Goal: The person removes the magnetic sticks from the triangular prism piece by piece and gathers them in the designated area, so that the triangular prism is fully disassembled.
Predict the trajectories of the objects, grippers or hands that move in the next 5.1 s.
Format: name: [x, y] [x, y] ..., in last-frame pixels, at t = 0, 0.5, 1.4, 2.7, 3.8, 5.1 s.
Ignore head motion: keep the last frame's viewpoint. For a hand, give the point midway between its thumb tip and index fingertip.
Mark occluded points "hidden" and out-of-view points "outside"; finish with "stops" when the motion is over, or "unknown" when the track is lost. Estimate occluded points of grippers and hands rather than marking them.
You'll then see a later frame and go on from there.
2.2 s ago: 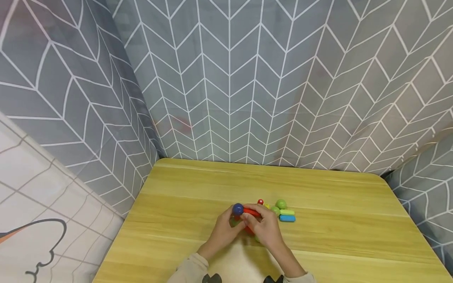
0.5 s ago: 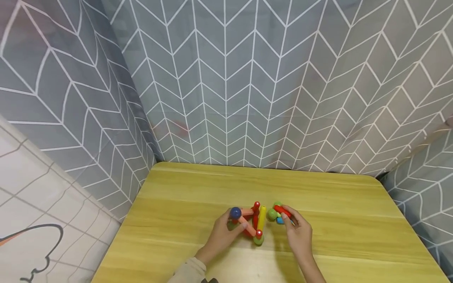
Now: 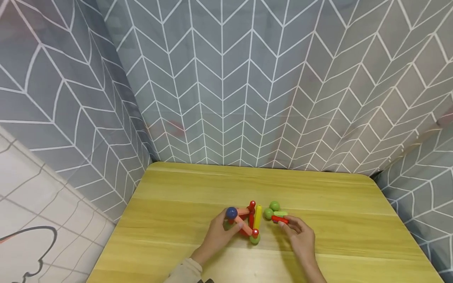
dark blue magnetic ball: [231, 213] [231, 213] [231, 213] [231, 216] [233, 220] [233, 224]
magnetic stick and ball prism structure: [246, 222] [245, 222] [245, 221] [246, 222] [245, 222] [243, 212]
right hand: [280, 220] [282, 227] [284, 226] [287, 226] [270, 222] [228, 226]

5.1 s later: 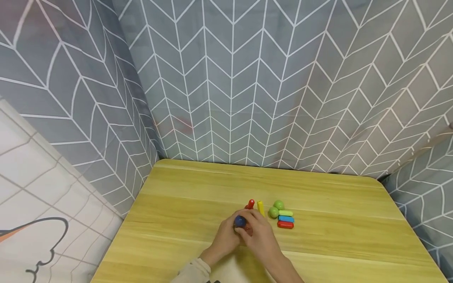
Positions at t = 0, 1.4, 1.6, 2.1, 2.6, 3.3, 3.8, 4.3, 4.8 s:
dark blue magnetic ball: [240, 222] [243, 219] [243, 219] [246, 219] [259, 215] [294, 208] [302, 210] [301, 206] [300, 204]
magnetic stick and ball prism structure: [249, 211] [250, 209] [250, 209] [250, 209] [247, 216] [252, 220] stops
right hand: [235, 223] [234, 223] [235, 222] [234, 221] [248, 216] [283, 208] [294, 209] stops

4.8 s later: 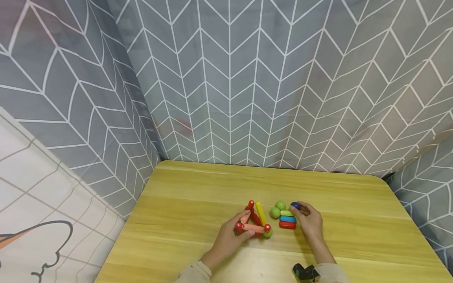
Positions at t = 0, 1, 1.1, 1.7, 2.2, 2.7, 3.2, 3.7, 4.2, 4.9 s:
dark blue magnetic ball: [295, 206] [299, 228] stops
long yellow magnetic stick: [261, 214] [261, 214] [261, 214] [259, 214] [264, 214] [272, 217] [281, 221] [285, 232] [284, 236] [283, 239]
right hand: [295, 206] [294, 201] [291, 199] [252, 206] [259, 206] [272, 209] [278, 220] [279, 233] [275, 236] [273, 238]

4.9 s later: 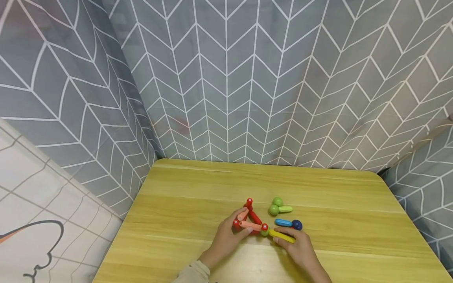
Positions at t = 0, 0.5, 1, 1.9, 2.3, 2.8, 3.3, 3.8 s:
long yellow magnetic stick: [282, 236] [278, 243] [281, 247] [302, 248] [302, 243] [299, 239] stops
right hand: [272, 235] [268, 244] [272, 249] [297, 246] [298, 241] [297, 237] stops

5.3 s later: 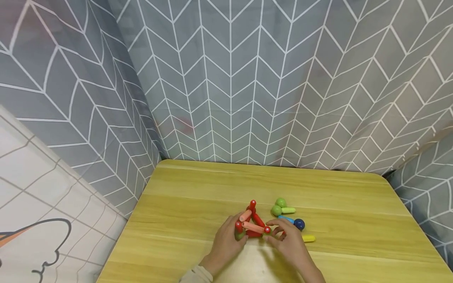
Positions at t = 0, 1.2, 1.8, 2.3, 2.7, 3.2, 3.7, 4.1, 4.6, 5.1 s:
long pink magnetic stick: [253, 227] [255, 226] [255, 226] [255, 226] [255, 226] [256, 226] [253, 231] [263, 237] [275, 244] [281, 245]
right hand: [263, 233] [265, 231] [269, 232] [269, 233] [269, 231] [253, 229] [248, 233] [258, 239] [270, 245] [276, 244]

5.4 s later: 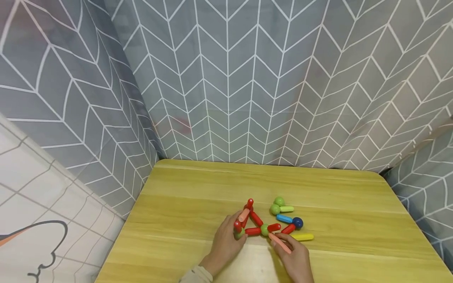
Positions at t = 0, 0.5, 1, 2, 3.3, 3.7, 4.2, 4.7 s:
long pink magnetic stick: [280, 244] [279, 244] [272, 248] [301, 252] [301, 243] [304, 243] stops
magnetic stick and ball prism structure: [251, 222] [251, 222] [250, 222] [250, 221] [250, 239] stops
left hand: [243, 224] [243, 224] [242, 223] [242, 227] [240, 233] stops
right hand: [273, 240] [272, 240] [264, 245] [297, 249] [302, 241] [303, 238] [266, 226] [257, 226]

